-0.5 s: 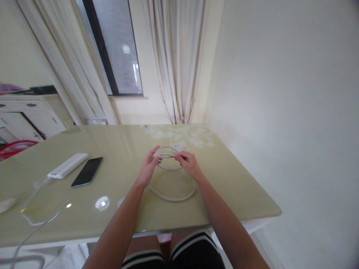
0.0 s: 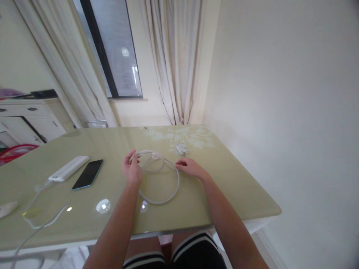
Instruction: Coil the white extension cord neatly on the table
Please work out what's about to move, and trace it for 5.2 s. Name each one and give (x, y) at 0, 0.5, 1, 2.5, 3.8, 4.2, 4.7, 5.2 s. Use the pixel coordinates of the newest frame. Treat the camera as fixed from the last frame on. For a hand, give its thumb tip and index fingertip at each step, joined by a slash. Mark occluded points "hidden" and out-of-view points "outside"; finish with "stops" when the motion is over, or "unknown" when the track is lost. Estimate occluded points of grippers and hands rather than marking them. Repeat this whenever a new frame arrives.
white extension cord: (160, 166) (159, 161) (160, 161) (163, 164) (169, 167) (168, 166) (169, 167) (171, 166)
left hand: (136, 154)/(134, 152) (154, 156)/(150, 149) (152, 155)/(147, 156) (140, 155)/(140, 156) (162, 166)/(161, 152) (160, 165)/(158, 159) (160, 168)/(158, 164) (161, 166)/(157, 160)
right hand: (176, 166)/(176, 166) (171, 159)/(171, 161) (173, 167)/(170, 160) (220, 146)/(215, 149) (188, 147)/(190, 148) (184, 150)/(186, 151) (180, 160)/(179, 155) (178, 154)/(178, 160)

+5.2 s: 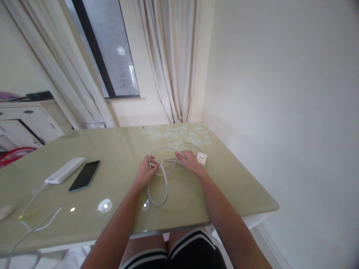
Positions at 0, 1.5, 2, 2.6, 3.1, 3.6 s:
white extension cord: (168, 164) (177, 146) (164, 160) (171, 156) (172, 152) (167, 151)
left hand: (158, 165)/(154, 159) (145, 155)/(143, 154) (145, 153)/(147, 150) (149, 158)/(149, 158) (128, 153)/(130, 158) (120, 139)/(126, 143)
right hand: (175, 153)/(176, 159) (195, 143)/(197, 137) (168, 160)/(165, 158) (180, 156)/(177, 157) (203, 144)/(202, 138) (204, 148)/(206, 146)

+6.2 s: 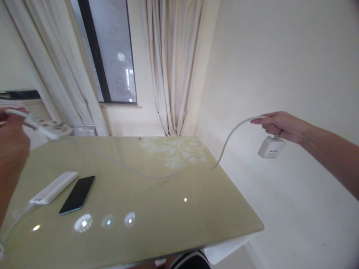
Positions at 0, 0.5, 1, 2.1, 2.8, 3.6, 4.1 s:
white extension cord: (160, 177) (160, 156) (159, 134) (167, 167) (162, 171) (168, 174) (168, 176)

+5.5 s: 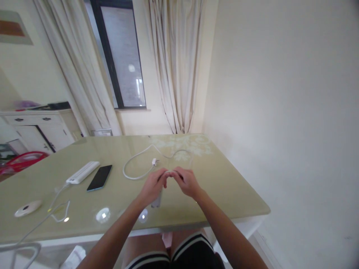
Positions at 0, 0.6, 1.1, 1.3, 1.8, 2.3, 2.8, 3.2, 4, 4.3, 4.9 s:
white extension cord: (157, 161) (155, 154) (159, 161) (163, 160) (156, 142) (163, 148) (169, 154) (167, 145) (173, 141) (175, 144) (170, 135)
left hand: (169, 173)/(170, 176) (104, 147)/(111, 151) (171, 141)/(172, 146) (177, 142)/(175, 150) (143, 127)/(146, 128) (162, 136)/(162, 141) (166, 135)/(168, 143) (131, 126)/(137, 127) (168, 137)/(173, 144) (179, 152)/(181, 160) (155, 141)/(157, 140)
right hand: (171, 174)/(172, 176) (185, 143)/(189, 149) (169, 138)/(170, 144) (173, 133)/(175, 140) (175, 134)/(174, 139) (175, 132)/(176, 134) (174, 132)/(176, 136) (203, 121)/(201, 126) (187, 124)/(187, 119) (187, 124)/(184, 120) (202, 123)/(200, 123)

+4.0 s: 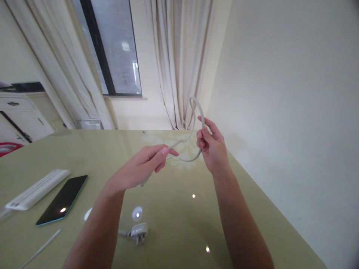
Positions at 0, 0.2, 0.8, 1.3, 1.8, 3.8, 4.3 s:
white extension cord: (177, 153) (179, 158) (171, 139) (167, 162) (172, 161) (150, 166) (171, 160)
left hand: (169, 149)/(175, 157) (187, 174)/(187, 183) (148, 144)/(151, 143) (127, 138)/(130, 140) (138, 130)/(144, 131) unknown
right hand: (201, 127)/(200, 117) (201, 127)/(196, 118) (226, 125)/(220, 124) (219, 132)/(212, 130) (213, 132)/(204, 129) (211, 137)/(215, 137) (178, 149)/(191, 161)

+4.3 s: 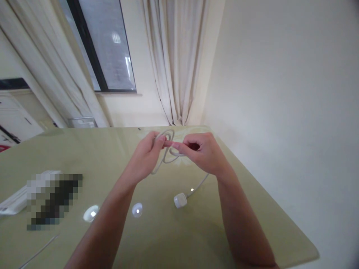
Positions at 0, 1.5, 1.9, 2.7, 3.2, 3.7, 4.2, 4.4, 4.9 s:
white extension cord: (168, 155) (157, 156) (159, 166) (166, 169) (151, 171) (151, 162) (155, 174) (158, 155) (151, 127)
left hand: (166, 134)/(165, 141) (130, 123)/(126, 128) (152, 134)/(153, 141) (154, 130)/(160, 141) (145, 126)/(151, 134) (145, 129)/(152, 139) (129, 124)/(132, 132) (109, 122)/(116, 128) (45, 121)/(65, 133)
right hand: (175, 143)/(189, 156) (178, 158)/(171, 159) (176, 144)/(172, 141) (182, 131)/(175, 140) (168, 145)/(167, 135) (175, 132)/(177, 136) (194, 129)/(197, 130) (207, 124)/(201, 118) (209, 133)/(206, 125)

